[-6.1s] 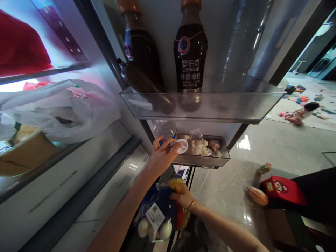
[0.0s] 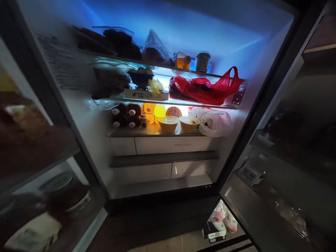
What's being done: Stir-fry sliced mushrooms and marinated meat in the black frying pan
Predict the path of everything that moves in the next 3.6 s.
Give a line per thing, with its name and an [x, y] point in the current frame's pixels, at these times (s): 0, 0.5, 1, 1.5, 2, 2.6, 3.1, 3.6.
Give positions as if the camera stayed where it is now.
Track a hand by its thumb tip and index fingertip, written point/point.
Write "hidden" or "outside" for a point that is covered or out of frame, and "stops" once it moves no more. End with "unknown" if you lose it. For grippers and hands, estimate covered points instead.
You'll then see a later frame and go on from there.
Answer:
dark fridge door with jar shelves: [37, 154] [28, 161] [4, 182] [129, 84] [115, 156] hidden hidden hidden
dark fridge door with bottle shelves: [294, 150] [301, 162] [314, 185] [253, 97] hidden hidden hidden hidden

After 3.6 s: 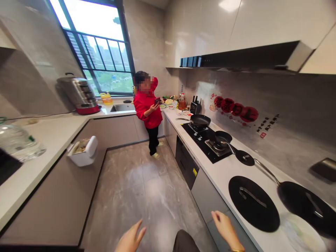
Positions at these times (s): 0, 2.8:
left hand: [143, 231]/[144, 224] [185, 134]/[189, 135]
right hand: [212, 212]/[213, 223] [182, 158]/[185, 158]

